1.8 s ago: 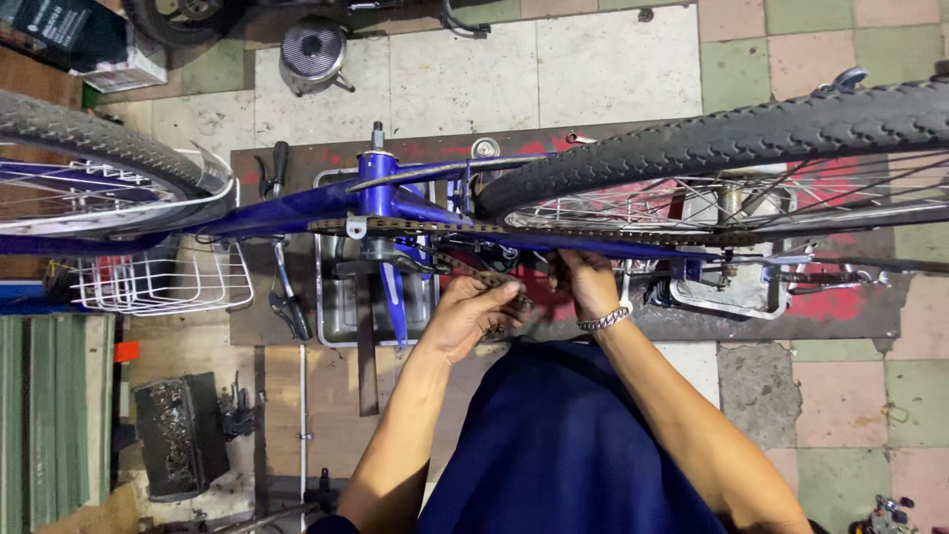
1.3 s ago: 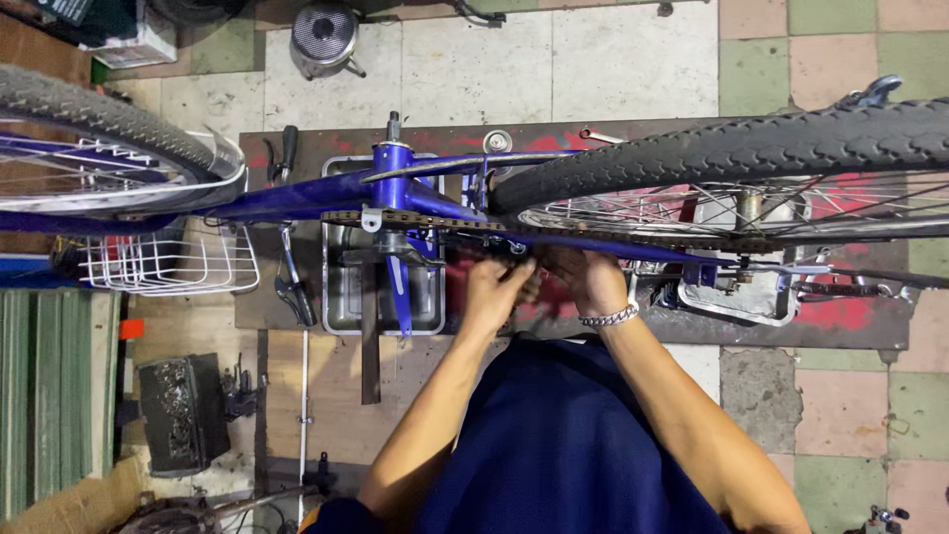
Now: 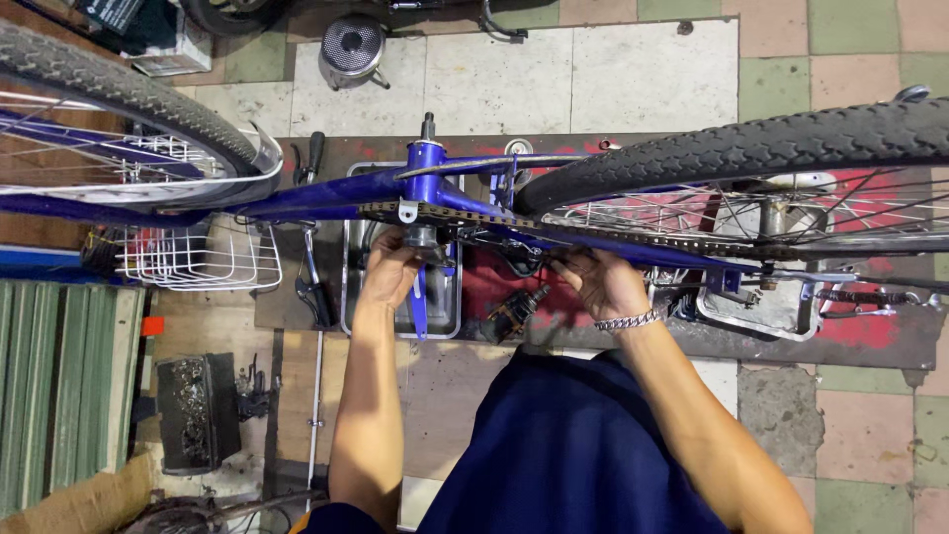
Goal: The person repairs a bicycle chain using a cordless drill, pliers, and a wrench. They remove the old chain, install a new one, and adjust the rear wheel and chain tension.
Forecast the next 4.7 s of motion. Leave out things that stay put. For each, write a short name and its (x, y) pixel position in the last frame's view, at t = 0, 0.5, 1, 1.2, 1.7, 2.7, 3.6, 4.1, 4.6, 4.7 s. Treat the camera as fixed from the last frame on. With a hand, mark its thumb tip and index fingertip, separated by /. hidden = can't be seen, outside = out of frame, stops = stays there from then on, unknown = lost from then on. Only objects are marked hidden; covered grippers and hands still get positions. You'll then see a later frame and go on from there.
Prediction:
rusty bicycle chain: (571, 233) (571, 233) (571, 233) (571, 233) (571, 233) (561, 237) (564, 240) (565, 241) (554, 225) (554, 225)
left hand: (420, 246)/(415, 233) (431, 236)/(430, 220) (419, 243)/(421, 219) (394, 243)/(401, 221) (554, 270)/(551, 275) (570, 246)/(568, 248) (572, 248)/(564, 239) (566, 256)/(563, 245) (530, 260)/(535, 253) (522, 270)/(533, 270)
right hand: (595, 240)/(574, 239) (601, 233)/(578, 233) (592, 244)/(568, 243) (605, 244)/(582, 241) (607, 254)/(585, 249) (590, 258)/(580, 258) (585, 253)/(574, 268) (587, 251)/(588, 274) (596, 259)/(568, 269) (579, 267)/(567, 280)

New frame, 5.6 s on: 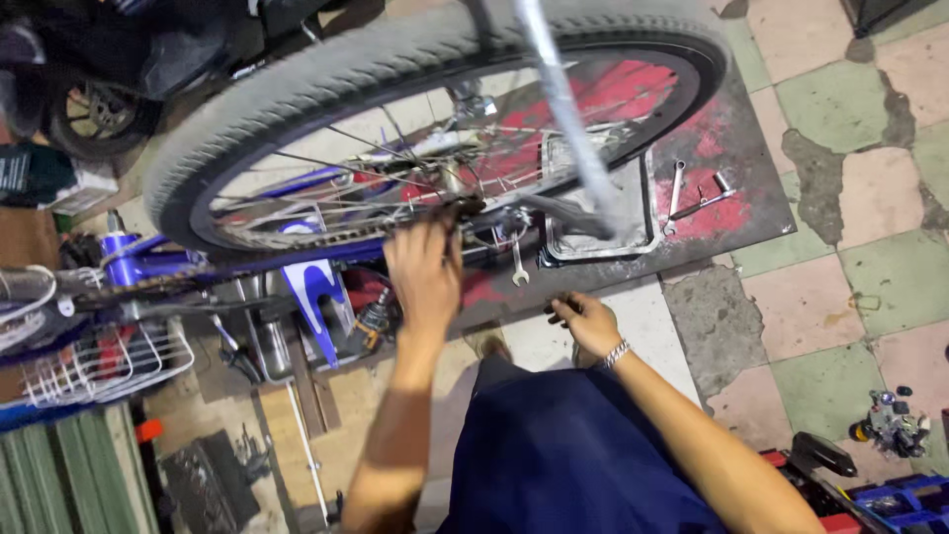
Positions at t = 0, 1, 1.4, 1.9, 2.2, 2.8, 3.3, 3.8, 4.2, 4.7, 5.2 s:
small chain master link: hidden hidden hidden hidden hidden hidden (577, 231) (605, 233) (599, 222) (616, 217) (641, 240)
left hand: (454, 237)/(442, 223) (576, 297)/(566, 289) (574, 242)/(563, 240) (577, 242)/(568, 237) (579, 228)/(572, 220) (580, 229)/(579, 227) (585, 229)/(580, 229) (604, 231)/(599, 229) (597, 218)/(585, 221) (613, 221)/(612, 220) (639, 242)/(636, 234)
right hand: (554, 302)/(548, 301) (626, 298)/(634, 277) (652, 278)/(650, 279) (667, 301)/(662, 299) (667, 301)/(663, 298) (663, 303)/(662, 301) (658, 286)/(657, 286) (615, 235)/(609, 232) (615, 212)/(610, 215) (624, 216)/(620, 213) (657, 243)/(651, 238)

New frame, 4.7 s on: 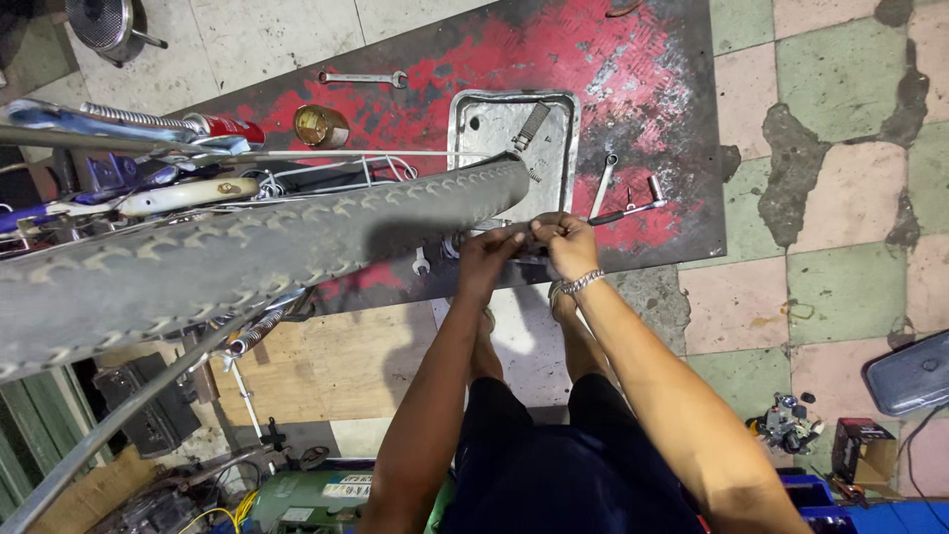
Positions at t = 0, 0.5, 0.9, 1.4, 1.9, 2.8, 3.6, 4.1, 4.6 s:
rusty bicycle chain: hidden hidden (118, 287) (118, 287) (99, 271) (81, 280) (90, 284) (94, 285) (102, 270)
small chain master link: (528, 228) (497, 317) (366, 389) (213, 358) (166, 296) hidden hidden hidden hidden
left hand: (519, 239)/(521, 233) (492, 321)/(491, 310) (364, 393)/(368, 380) (210, 366)/(215, 355) (148, 313)/(148, 297) (119, 327)/(74, 310) (106, 329)/(98, 313) (105, 334)/(98, 318) (114, 321)/(98, 303)
right hand: (540, 226)/(537, 220) (513, 325)/(512, 314) (369, 394)/(371, 383) (241, 355)/(246, 342) (187, 280)/(183, 268) (172, 282)/(181, 267) (182, 288)/(184, 272) (184, 286)/(186, 268) (192, 274)/(200, 264)

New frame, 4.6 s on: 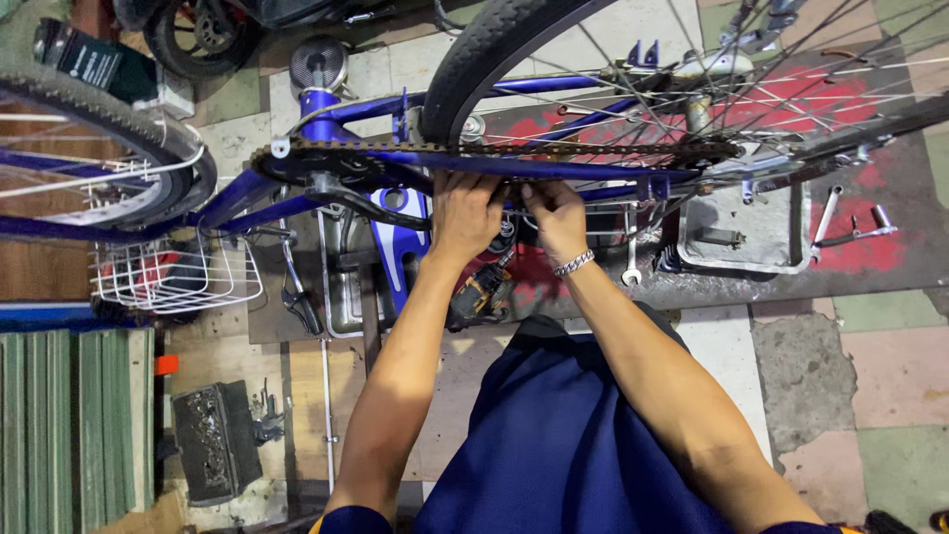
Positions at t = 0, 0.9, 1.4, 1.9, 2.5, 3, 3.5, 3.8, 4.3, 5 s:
orange-handled needle-nose pliers: hidden hidden hidden hidden hidden hidden hidden (805, 162) (805, 162) (856, 327)
small chain master link: hidden (665, 372) (763, 415) (774, 515) outside (762, 478) (737, 443) hidden hidden hidden
left hand: (498, 194)/(501, 171) (648, 370)/(644, 364) (753, 400)/(745, 398) (788, 521)/(775, 517) outside (766, 483)/(756, 478) (743, 451)/(737, 438) (777, 337)/(768, 328) (724, 208)/(720, 204) (794, 333)/(788, 341)
right hand: (524, 192)/(526, 187) (680, 389)/(706, 355) (787, 449)/(806, 446) outside outside (743, 520)/(736, 503) (801, 459)/(790, 442) (833, 406)/(824, 396) (841, 426)/(828, 421) (852, 384)/(838, 375)

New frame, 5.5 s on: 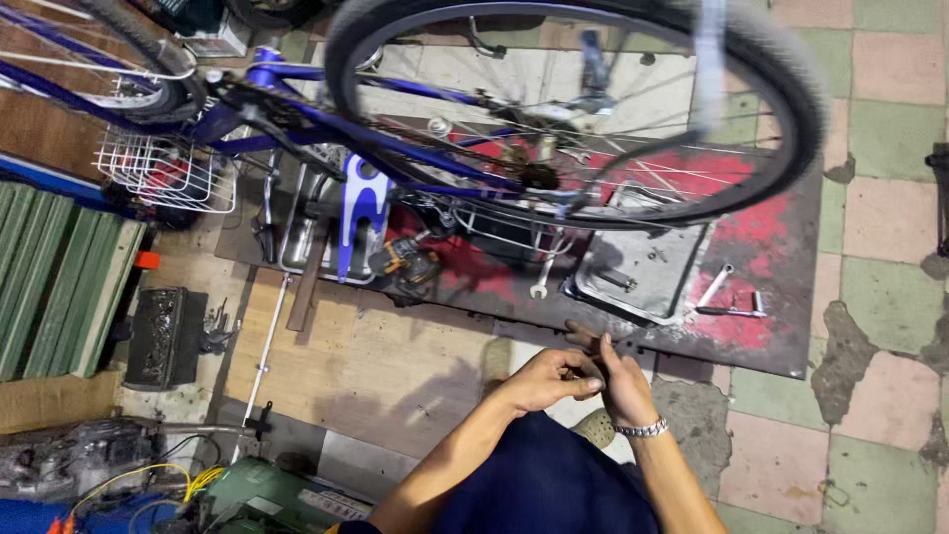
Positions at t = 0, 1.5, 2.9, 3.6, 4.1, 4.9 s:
orange-handled needle-nose pliers: (584, 349) (423, 289) (430, 279) (430, 279) (432, 275) (435, 270)
bicycle rear wheel: (546, 141) (583, 149) (573, 151) (549, 136) (570, 147) (574, 140)
left hand: (598, 385)/(600, 382) (474, 326)/(475, 329) (477, 318)/(478, 319) stops
right hand: (609, 333)/(572, 335) (798, 174)/(816, 157) (769, 227)/(754, 224) (727, 179)/(690, 147) (709, 222)/(703, 205) (737, 204)/(719, 186)

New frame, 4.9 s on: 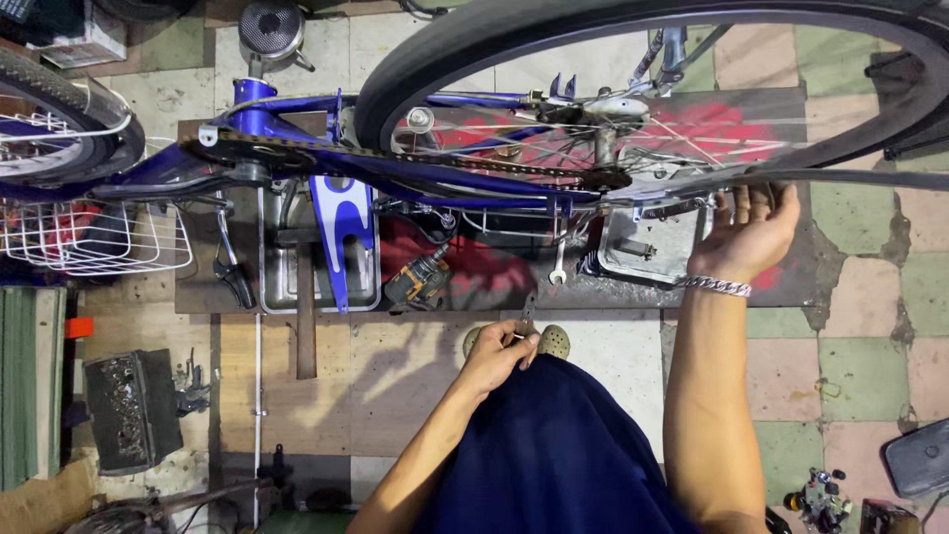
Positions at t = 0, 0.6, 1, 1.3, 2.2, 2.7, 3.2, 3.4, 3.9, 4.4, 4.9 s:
orange-handled needle-nose pliers: (525, 322) (525, 325) (521, 322) (527, 316) (579, 268) (550, 227) (548, 205) (547, 199) (562, 197) (570, 196) (560, 195)
rusty bicycle chain: (418, 157) (418, 157) (418, 157) (418, 157) (418, 157) (418, 157) (418, 157) (418, 157) (418, 157) (418, 157) (401, 170)
small chain master link: hidden hidden hidden hidden hidden (496, 220) (491, 209) (491, 204) (504, 200) (501, 199) hidden
left hand: (537, 338)/(538, 339) (538, 343)/(539, 344) (533, 343)/(534, 343) (538, 346)/(537, 342) (493, 263)/(493, 249) (491, 229)/(490, 208) (487, 210)/(490, 197) (483, 206)/(491, 190) (491, 198)/(516, 175) (494, 197)/(491, 190) (487, 182)/(501, 146)
right hand: (798, 191)/(771, 174) (792, 177)/(760, 163) (796, 172)/(780, 148) (676, 282)/(686, 272) (563, 272)/(556, 287) (503, 236)/(513, 227) (499, 216)/(514, 207) (498, 211)/(513, 206) (506, 205)/(527, 206) (509, 204)/(531, 202) (517, 188)/(534, 186)

